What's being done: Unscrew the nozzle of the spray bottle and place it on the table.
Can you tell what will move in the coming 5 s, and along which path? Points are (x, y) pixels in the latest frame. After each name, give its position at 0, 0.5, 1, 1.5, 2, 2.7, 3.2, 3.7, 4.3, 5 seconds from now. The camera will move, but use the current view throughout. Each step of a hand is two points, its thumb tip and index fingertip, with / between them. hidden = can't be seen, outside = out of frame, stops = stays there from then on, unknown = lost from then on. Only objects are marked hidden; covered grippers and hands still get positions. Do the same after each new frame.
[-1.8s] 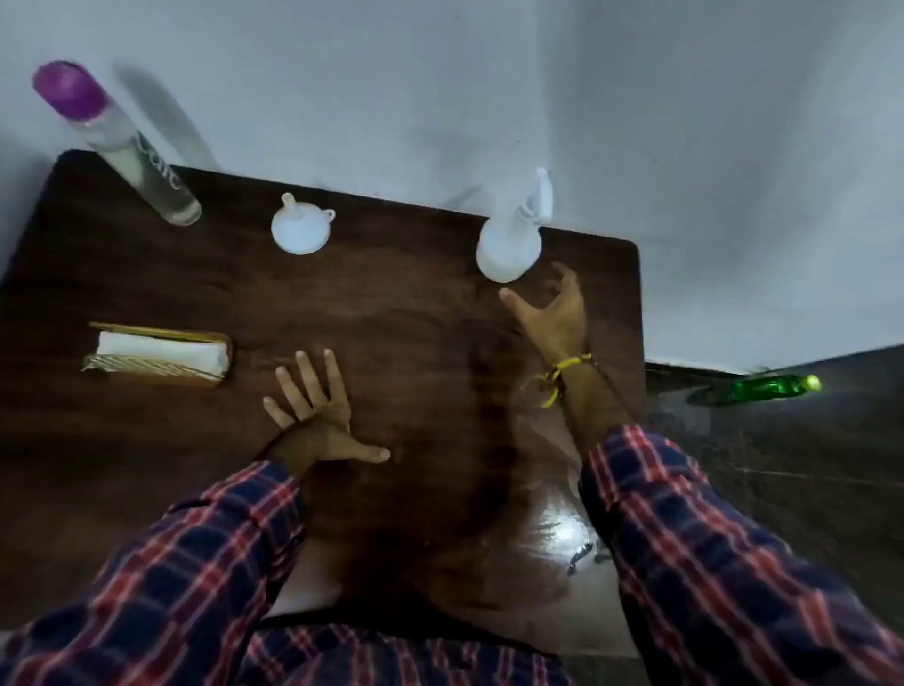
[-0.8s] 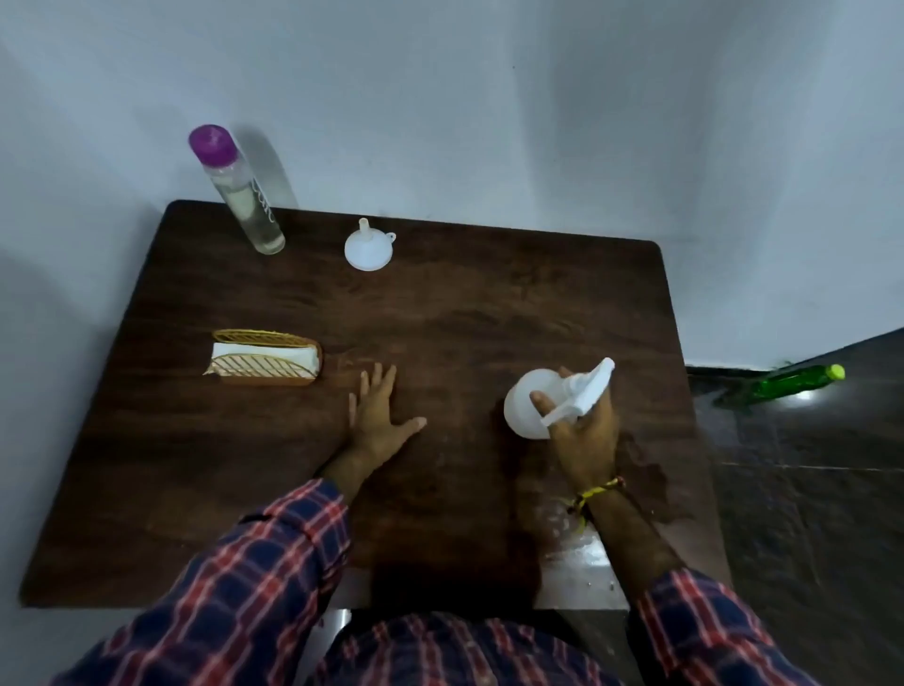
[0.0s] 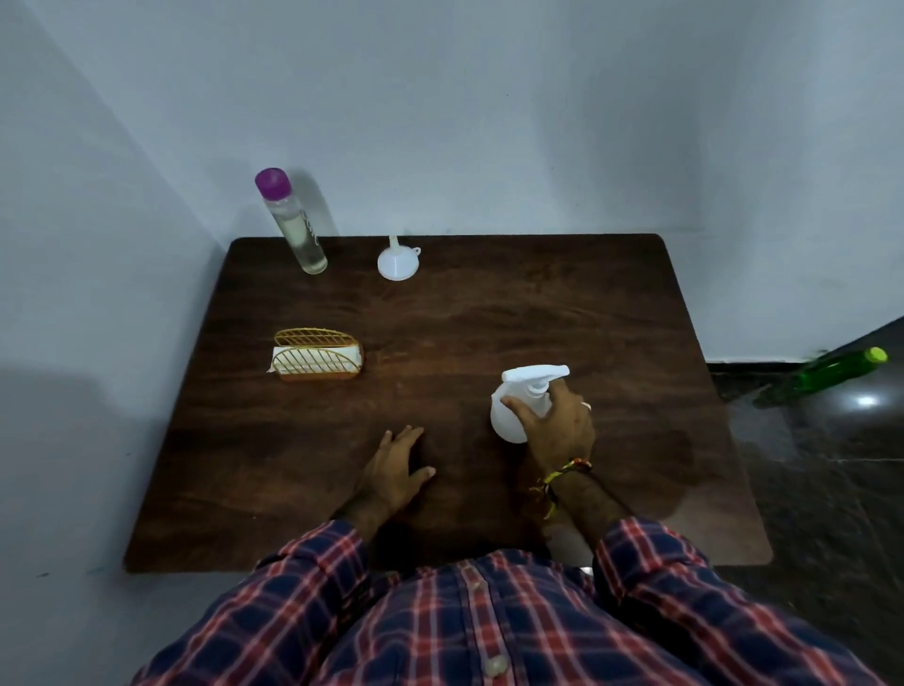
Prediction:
translucent white spray bottle: (516, 412) (511, 418) (514, 385) (517, 370) (506, 357) (495, 368) (500, 372) (509, 375) (527, 385) (563, 400)
white trigger nozzle with tube: (534, 379) (508, 359) (471, 311) (433, 298) (415, 296) (404, 302) (409, 311) (416, 311) (417, 262) (360, 201)
left hand: (433, 468)/(418, 425) (514, 402)/(503, 363) (496, 334)/(499, 322) (465, 311)/(469, 307) (454, 299)/(442, 297) (439, 307)/(434, 303) (447, 314)/(432, 309) (451, 315)/(436, 310) (453, 277)/(448, 271) (402, 200)/(406, 217)
right hand: (504, 398)/(537, 391) (497, 397)/(509, 383) (493, 399)/(518, 356) (554, 345)/(518, 363) (545, 339)/(510, 351) (531, 369)/(518, 360) (521, 391)/(524, 370) (522, 383)/(526, 366) (510, 430)/(546, 358) (540, 441)/(579, 376)

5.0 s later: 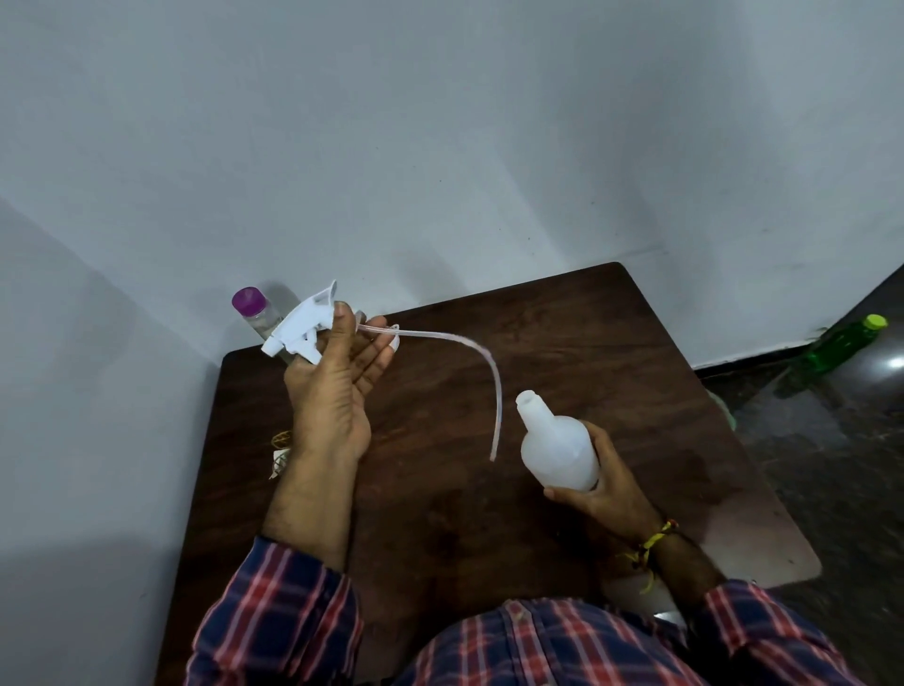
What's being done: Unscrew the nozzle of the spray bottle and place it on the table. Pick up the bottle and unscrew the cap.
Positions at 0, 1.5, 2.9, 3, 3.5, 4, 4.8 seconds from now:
translucent white spray bottle: (557, 448) (596, 470) (481, 508) stops
white trigger nozzle with tube: (304, 324) (482, 423) stops
tall clear bottle: (266, 322) (266, 322) (266, 322) (266, 322) (266, 322) (266, 322) (281, 343)
left hand: (350, 306)/(359, 317) (509, 418)/(516, 437) (407, 555)/(379, 527) (402, 557)/(368, 528) (345, 549)/(277, 523) (336, 559)/(265, 529) (337, 558)/(271, 530)
right hand: (542, 496)/(566, 420) (577, 517)/(612, 454) (495, 561)/(504, 482) (520, 548)/(511, 486) (427, 403)/(421, 379) (270, 371)/(301, 336) (257, 346)/(278, 324)

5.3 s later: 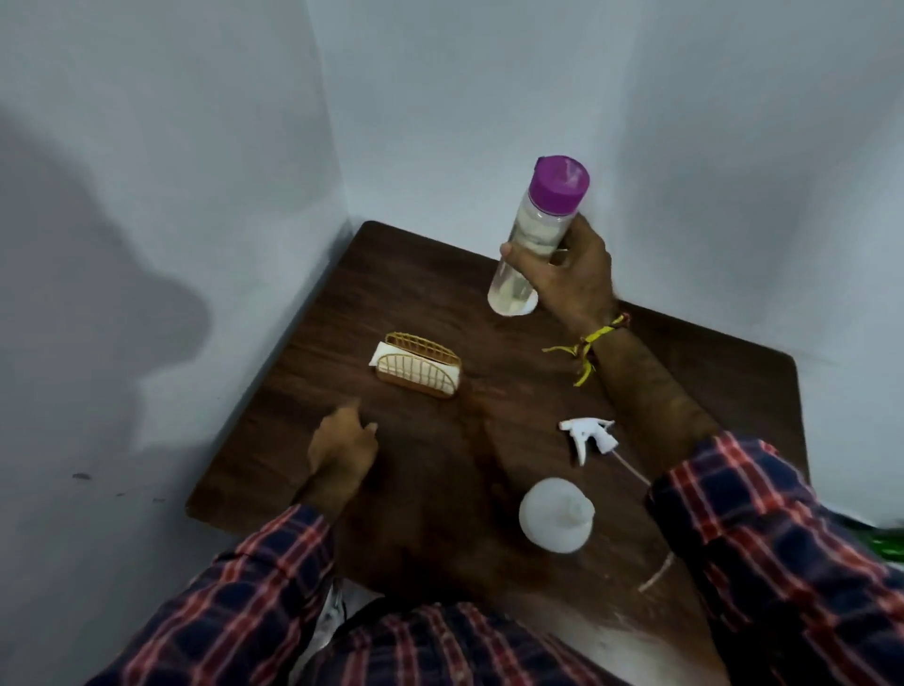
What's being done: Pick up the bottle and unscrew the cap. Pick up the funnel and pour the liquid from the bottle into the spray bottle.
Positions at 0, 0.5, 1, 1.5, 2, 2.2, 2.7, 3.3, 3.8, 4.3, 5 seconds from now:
tall clear bottle: (530, 253) (632, 404) (678, 443) (698, 447) (701, 450) (713, 450) (704, 450) (703, 459) (678, 451) (676, 443) (669, 444)
purple bottle cap: (559, 184) (688, 352) (766, 414) (803, 414) (825, 427) (827, 431) (802, 438) (784, 429) (731, 413) (730, 394) (477, 446)
left hand: (372, 423)/(357, 402) (678, 384)/(677, 311) (752, 435)/(755, 364) (765, 440)/(757, 350) (839, 453)/(835, 371) (828, 465)/(854, 404) (752, 463)/(851, 425) (812, 470)/(797, 394) (787, 438)/(711, 387) (782, 412)/(696, 362) (472, 445)/(475, 434)
right hand: (504, 246)/(532, 226) (614, 401)/(638, 352) (663, 442)/(699, 395) (683, 440)/(721, 397) (688, 443)/(723, 406) (700, 444)/(734, 404) (692, 443)/(730, 401) (683, 447)/(716, 416) (661, 457)/(687, 416) (651, 444)/(684, 402) (644, 442)/(679, 422)

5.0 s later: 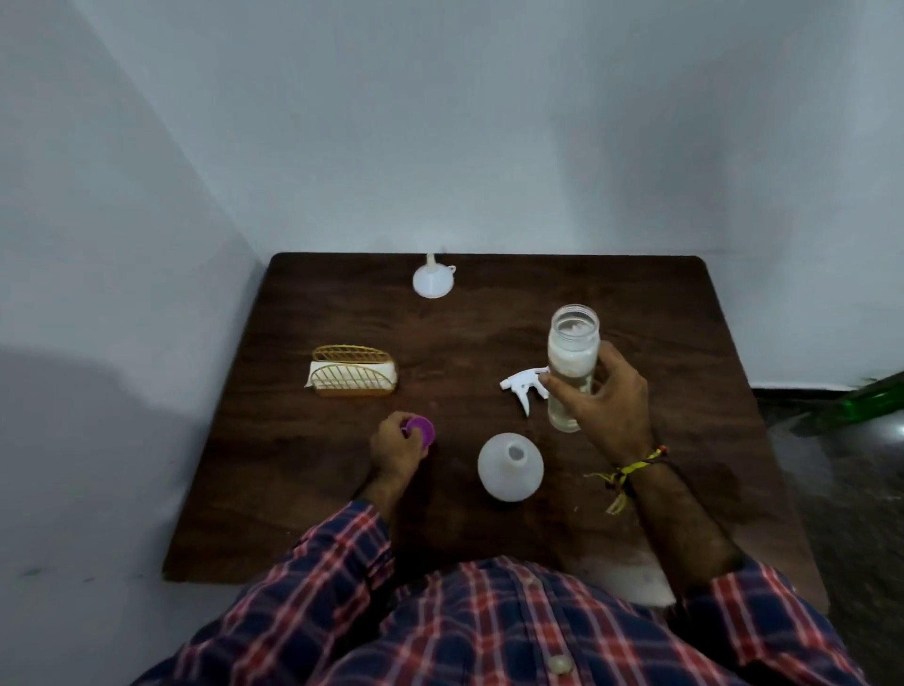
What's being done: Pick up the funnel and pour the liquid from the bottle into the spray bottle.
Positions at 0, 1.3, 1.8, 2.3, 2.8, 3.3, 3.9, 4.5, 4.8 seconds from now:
tall clear bottle: (571, 371) (556, 342) (550, 350) (556, 356) (568, 367) (610, 392) (595, 422) (613, 422) (624, 428)
small white funnel: (434, 279) (442, 277) (452, 297) (463, 320) (500, 368) (506, 413) (522, 440) (522, 434) (527, 444)
left hand: (416, 432)/(417, 421) (453, 276)/(433, 257) unknown
right hand: (541, 376)/(569, 348) (530, 355)/(553, 325) (525, 363)/(549, 334) (529, 363)/(556, 332) (540, 377)/(567, 343) (576, 399)/(606, 366) (559, 441)/(589, 393) (597, 445)/(593, 392) (609, 450)/(595, 397)

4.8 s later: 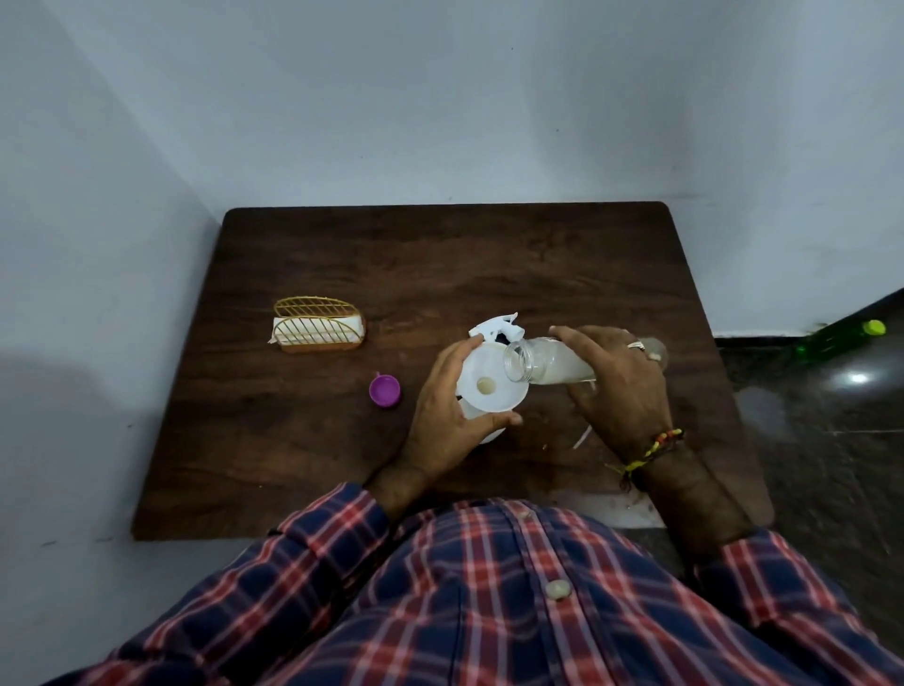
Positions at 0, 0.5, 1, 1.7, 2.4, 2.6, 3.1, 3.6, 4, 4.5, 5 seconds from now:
right hand: (573, 382)/(559, 331) (571, 377)/(559, 334) (580, 375)/(560, 331) (586, 373)/(560, 330) (580, 369)/(558, 333) (584, 367)/(558, 332) (584, 366)/(557, 332) (582, 369)/(558, 332) (584, 366)/(559, 333) stops

